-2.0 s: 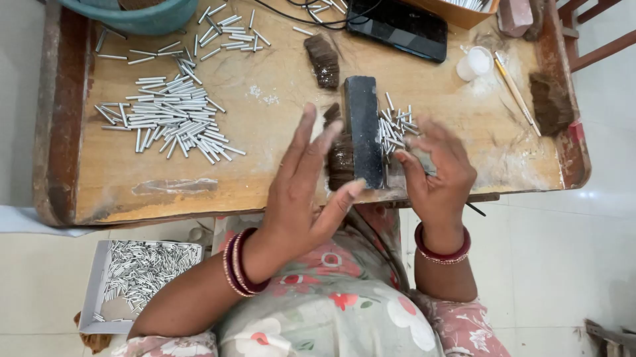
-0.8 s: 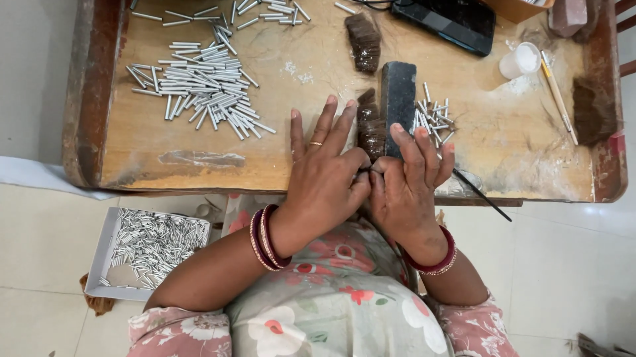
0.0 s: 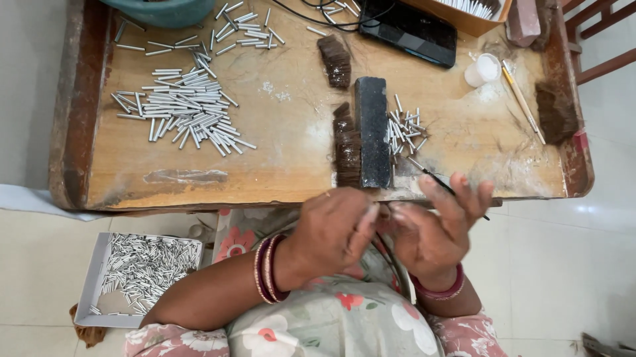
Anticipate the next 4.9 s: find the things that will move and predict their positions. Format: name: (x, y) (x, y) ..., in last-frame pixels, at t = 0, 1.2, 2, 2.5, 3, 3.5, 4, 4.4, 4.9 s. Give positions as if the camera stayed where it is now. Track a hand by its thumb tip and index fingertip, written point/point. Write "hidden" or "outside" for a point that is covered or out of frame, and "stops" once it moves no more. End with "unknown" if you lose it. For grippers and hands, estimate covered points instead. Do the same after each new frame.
small silver metal tube: hidden hidden (405, 206) (408, 218) (408, 223) (401, 223) hidden hidden hidden
left hand: (375, 214)/(365, 213) (256, 59)/(252, 45) (389, 199)/(394, 198) (390, 213)/(396, 205) (391, 218)/(395, 210) (383, 221)/(387, 214) (362, 188)/(355, 133) (384, 200)/(360, 136) (337, 190)/(337, 156)
right hand: (402, 210)/(396, 214) (442, 206)/(446, 195) (424, 223)/(424, 210) (401, 224)/(420, 218) (414, 214)/(423, 220) (391, 221)/(408, 218) (415, 153)/(425, 143) (379, 198)/(388, 185) (354, 180)/(361, 182)

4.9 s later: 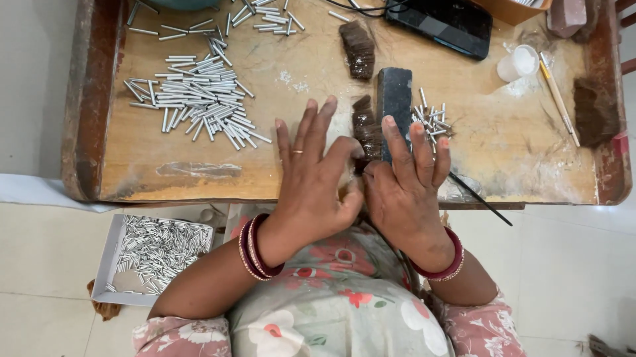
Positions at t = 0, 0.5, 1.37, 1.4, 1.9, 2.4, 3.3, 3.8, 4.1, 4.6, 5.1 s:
small silver metal tube: hidden hidden hidden hidden hidden hidden (418, 202) (421, 209) (421, 214) (417, 214) (439, 141)
left hand: (350, 180)/(352, 145) (359, 180)/(355, 160) (378, 195)/(374, 196) (383, 199)/(379, 200) (378, 184)/(365, 182) (229, 40)/(231, 29) (404, 193)/(408, 193) (404, 204)/(410, 196) (403, 209)/(408, 203) (403, 209)/(409, 205) (373, 150)/(376, 116)
right hand: (368, 171)/(375, 173) (396, 175)/(400, 172) (401, 208)/(408, 186) (392, 217)/(400, 187) (407, 196)/(417, 197) (448, 208)/(452, 194) (433, 218)/(444, 208) (426, 215)/(446, 214) (417, 215)/(436, 210) (414, 209)/(428, 210) (449, 150)/(456, 144)

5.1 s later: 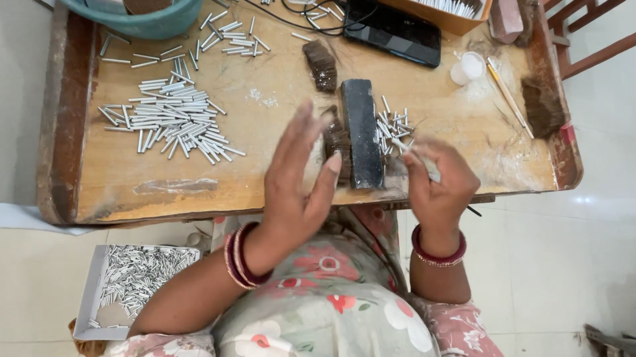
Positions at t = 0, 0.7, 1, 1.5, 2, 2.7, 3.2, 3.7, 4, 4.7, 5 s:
small silver metal tube: hidden hidden hidden hidden hidden hidden hidden (376, 194) (390, 207) (384, 214) (387, 219)
left hand: (335, 157)/(334, 125) (319, 179)/(298, 119) (314, 191)/(307, 154) (331, 195)/(326, 186) (364, 213)/(358, 215) (212, 74)/(216, 73) (208, 80)/(201, 59) (366, 187)/(365, 180) (373, 199)/(377, 197) (366, 211)/(372, 201) (370, 217)/(375, 209)
right hand: (410, 152)/(416, 146) (353, 190)/(363, 184) (341, 186)/(345, 188) (354, 187)/(358, 184) (372, 213)/(384, 198) (415, 214)/(418, 206) (406, 211)/(413, 201) (406, 218)/(405, 208) (411, 221)/(409, 208) (386, 235)/(410, 211) (382, 229)/(406, 212)

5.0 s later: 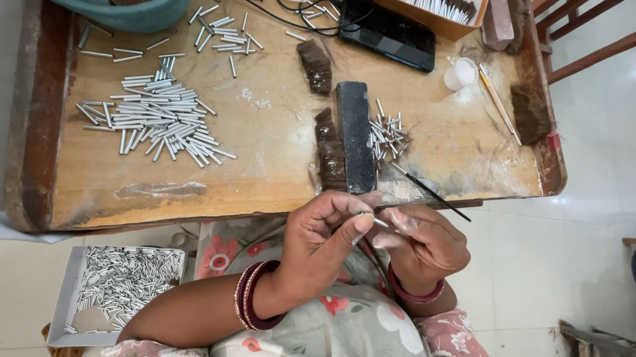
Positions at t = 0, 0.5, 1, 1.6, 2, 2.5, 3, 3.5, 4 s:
small silver metal tube: (233, 66) (233, 66) (233, 66) (233, 66) (233, 66) (233, 66) (233, 66) (304, 132) (386, 206)
left hand: (362, 220)/(367, 212) (368, 227)/(374, 220) (330, 196)/(324, 129) (321, 205)/(314, 167) (328, 202)/(322, 189) (365, 218)/(357, 220) (347, 189)/(340, 187) (256, 72)/(260, 62) (369, 199)/(374, 197)
right hand: (375, 232)/(398, 216) (383, 224)/(392, 223) (360, 196)/(366, 180) (335, 193)/(338, 193) (342, 193)/(348, 192) (372, 219)/(382, 210) (379, 215)/(385, 206) (417, 214)/(419, 205) (402, 220)/(401, 209)

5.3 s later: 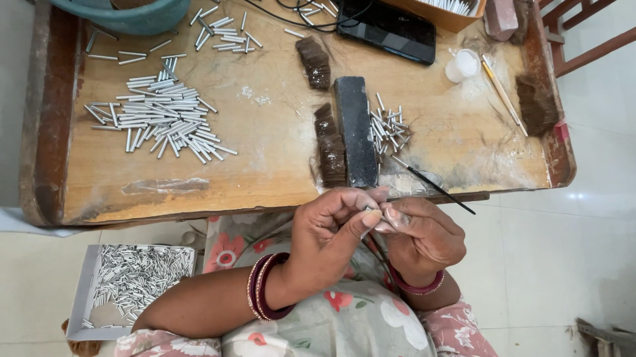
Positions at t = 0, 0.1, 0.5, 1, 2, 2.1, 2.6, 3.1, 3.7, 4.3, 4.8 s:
left hand: (371, 215)/(375, 213) (369, 215)/(377, 211) (367, 222)/(371, 221) (330, 198)/(321, 121) (322, 198)/(320, 177) (324, 194)/(319, 181) (362, 208)/(350, 207) (351, 191)/(343, 192) (214, 52)/(218, 59) (342, 152)/(352, 140) (377, 196)/(378, 195)
right hand: (380, 214)/(392, 213) (381, 212)/(392, 213) (379, 214)/(391, 219) (373, 177)/(387, 158) (337, 186)/(341, 181) (338, 183)/(343, 178) (373, 209)/(382, 204) (380, 203)/(384, 200) (426, 207)/(427, 198) (412, 213)/(413, 203) (410, 219)/(411, 207)

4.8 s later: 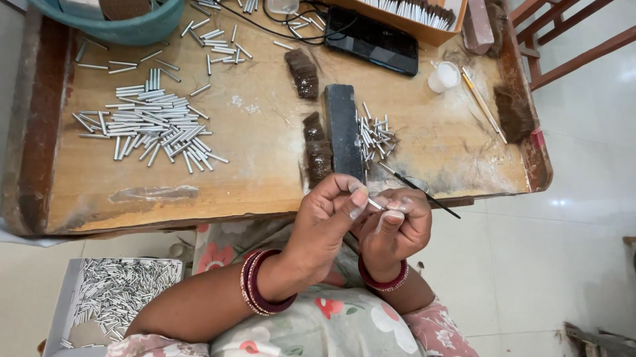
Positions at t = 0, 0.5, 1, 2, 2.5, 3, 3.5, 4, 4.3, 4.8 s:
thin black paintbrush: (420, 191) (420, 191) (420, 191) (420, 191) (454, 146) (438, 114) stops
small silver metal tube: (375, 204) (374, 215) (374, 220) hidden hidden hidden hidden hidden hidden hidden
strip of brown bristles: (317, 150) (317, 150) (317, 150) (317, 150) (317, 150) (317, 150) (323, 156) (329, 157) (325, 164) (322, 166)
left hand: (360, 195)/(362, 195) (360, 207)/(365, 207) (359, 214)/(362, 210) (224, 270)/(214, 247) outside/(394, 356) outside (321, 191)/(317, 107) (315, 187)/(320, 121) (311, 180)/(311, 156) (263, 229)/(265, 224)
right hand: (393, 216)/(394, 205) (381, 217)/(394, 218) (373, 225)/(393, 217) (422, 186)/(432, 170) (448, 151)/(455, 148) (429, 134)/(455, 123) (438, 140)/(461, 139) (329, 194)/(333, 121) (325, 189)/(326, 140) (323, 183)/(324, 146)

